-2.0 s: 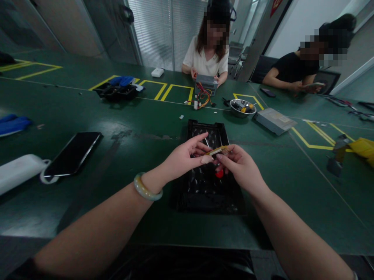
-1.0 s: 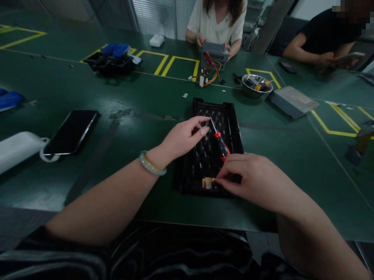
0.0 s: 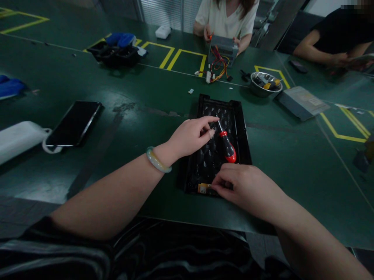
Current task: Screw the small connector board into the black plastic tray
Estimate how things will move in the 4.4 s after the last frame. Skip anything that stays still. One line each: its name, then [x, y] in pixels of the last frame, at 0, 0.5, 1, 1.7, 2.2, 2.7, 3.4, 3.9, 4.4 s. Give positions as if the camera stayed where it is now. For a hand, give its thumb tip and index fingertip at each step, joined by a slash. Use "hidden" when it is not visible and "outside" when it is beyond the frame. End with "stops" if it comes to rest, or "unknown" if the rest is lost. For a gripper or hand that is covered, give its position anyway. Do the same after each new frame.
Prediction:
small yellow connector board: [207, 188] [207, 188] [207, 189] [207, 189] [206, 188] [206, 189] [212, 189] [214, 190] [216, 190]
left hand: [213, 132]/[221, 121] [213, 132]/[221, 120] [214, 133]/[221, 121] [214, 133]/[221, 120] [214, 133]/[222, 120] [212, 136]/[222, 123] [210, 133]/[219, 122] [227, 188]/[222, 182] [225, 192]/[221, 191]
right hand: [216, 185]/[217, 187] [218, 185]/[220, 189] [218, 186]/[219, 187] [216, 186]/[218, 188] [214, 186]/[217, 189] [215, 186]/[217, 187] [248, 139]/[255, 125] [246, 140]/[253, 131] [248, 141]/[247, 136]

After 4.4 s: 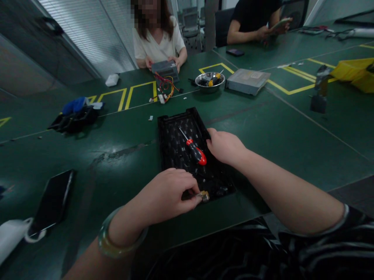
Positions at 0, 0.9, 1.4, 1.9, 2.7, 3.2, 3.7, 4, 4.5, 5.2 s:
small yellow connector board: [199, 198] [200, 195] [189, 196] stops
left hand: [199, 197]/[197, 198] [200, 199]/[193, 198] [178, 162]/[184, 156] [178, 160]/[185, 163] [178, 156]/[179, 145] [179, 159]/[183, 156] [176, 170]/[183, 162] [175, 165]/[182, 159] [176, 163]/[182, 156] [172, 175]/[175, 171]
right hand: [209, 139]/[208, 134] [206, 136]/[204, 132] [206, 136]/[203, 130] [198, 141]/[197, 127] [185, 155]/[181, 155] [186, 156]/[184, 158] [183, 163]/[186, 163] [183, 162]/[182, 161] [184, 160]/[184, 160] [182, 165]/[178, 160]

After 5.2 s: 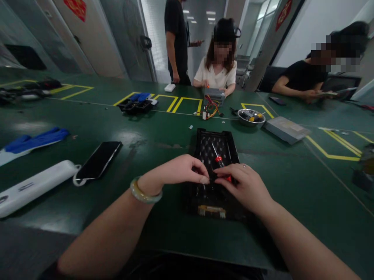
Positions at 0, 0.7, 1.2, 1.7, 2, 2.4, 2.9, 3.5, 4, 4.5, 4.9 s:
red and black screwdriver: [221, 165] [222, 168] [225, 169] [236, 160] [266, 162] [261, 171] [257, 164] [262, 161] [259, 168] [268, 171] [256, 165]
left hand: [209, 184]/[209, 181] [198, 202]/[198, 203] [200, 201]/[198, 203] [202, 201]/[199, 203] [205, 200]/[198, 201] [205, 185]/[204, 191] [207, 168]/[205, 173] [207, 171]/[203, 177] [207, 174]/[203, 177] [207, 174]/[204, 177] [209, 173]/[210, 175]
right hand: [218, 179]/[217, 173] [222, 173]/[223, 165] [218, 179]/[222, 161] [234, 164]/[232, 154] [276, 160]/[264, 155] [277, 171]/[259, 158] [236, 166]/[240, 156] [246, 158]/[248, 157] [245, 174]/[247, 177] [253, 175]/[255, 173] [255, 158]/[247, 163]

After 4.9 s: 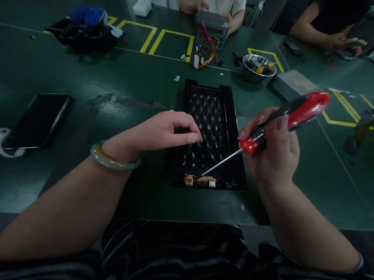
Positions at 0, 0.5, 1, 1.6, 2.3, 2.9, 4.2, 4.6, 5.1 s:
red and black screwdriver: [280, 124] [240, 128] [242, 127] [257, 121] [251, 123] [252, 123] hidden [262, 160] [262, 143]
left hand: [199, 139]/[200, 141] [195, 128]/[196, 131] [194, 128]/[196, 130] [195, 132]/[197, 134] [196, 134]/[199, 136] [201, 147]/[204, 151] [189, 160]/[183, 166] [187, 165]/[181, 172] [187, 165]/[179, 171]
right hand: [281, 113]/[260, 123] [240, 113]/[232, 127] [237, 114]/[235, 126] [251, 106]/[250, 122] [243, 110]/[244, 124] [243, 111]/[244, 125] unknown

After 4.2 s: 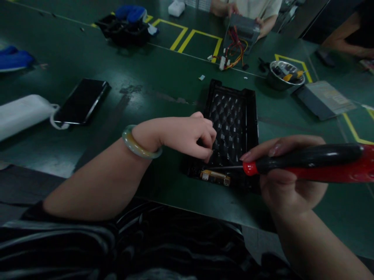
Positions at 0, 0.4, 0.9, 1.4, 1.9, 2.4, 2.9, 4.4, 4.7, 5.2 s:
red and black screwdriver: hidden [304, 159] [302, 144] [287, 141] [298, 153] [299, 147] [353, 133] [353, 152] [359, 152] [336, 159]
left hand: [211, 156]/[203, 160] [208, 160]/[200, 165] [208, 160]/[199, 164] [210, 162]/[198, 163] [209, 163]/[199, 163] [209, 163]/[200, 163] [209, 162]/[204, 166] [229, 173]/[231, 175] stops

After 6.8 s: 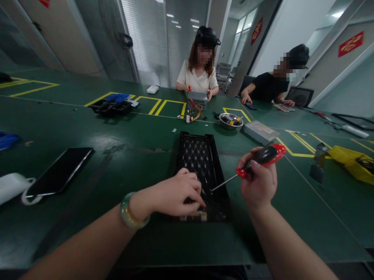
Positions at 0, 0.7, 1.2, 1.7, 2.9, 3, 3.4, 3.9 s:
red and black screwdriver: [259, 161] [233, 163] hidden hidden [259, 167] [262, 167] [270, 163] [264, 167]
left hand: [199, 206]/[204, 210] [189, 171]/[190, 173] [189, 172]/[190, 174] [193, 176]/[194, 174] [201, 187]/[201, 187] [202, 190]/[201, 189] [207, 207]/[205, 207] [207, 209]/[207, 209]
right hand: [251, 163]/[253, 153] [220, 168]/[227, 158] unknown

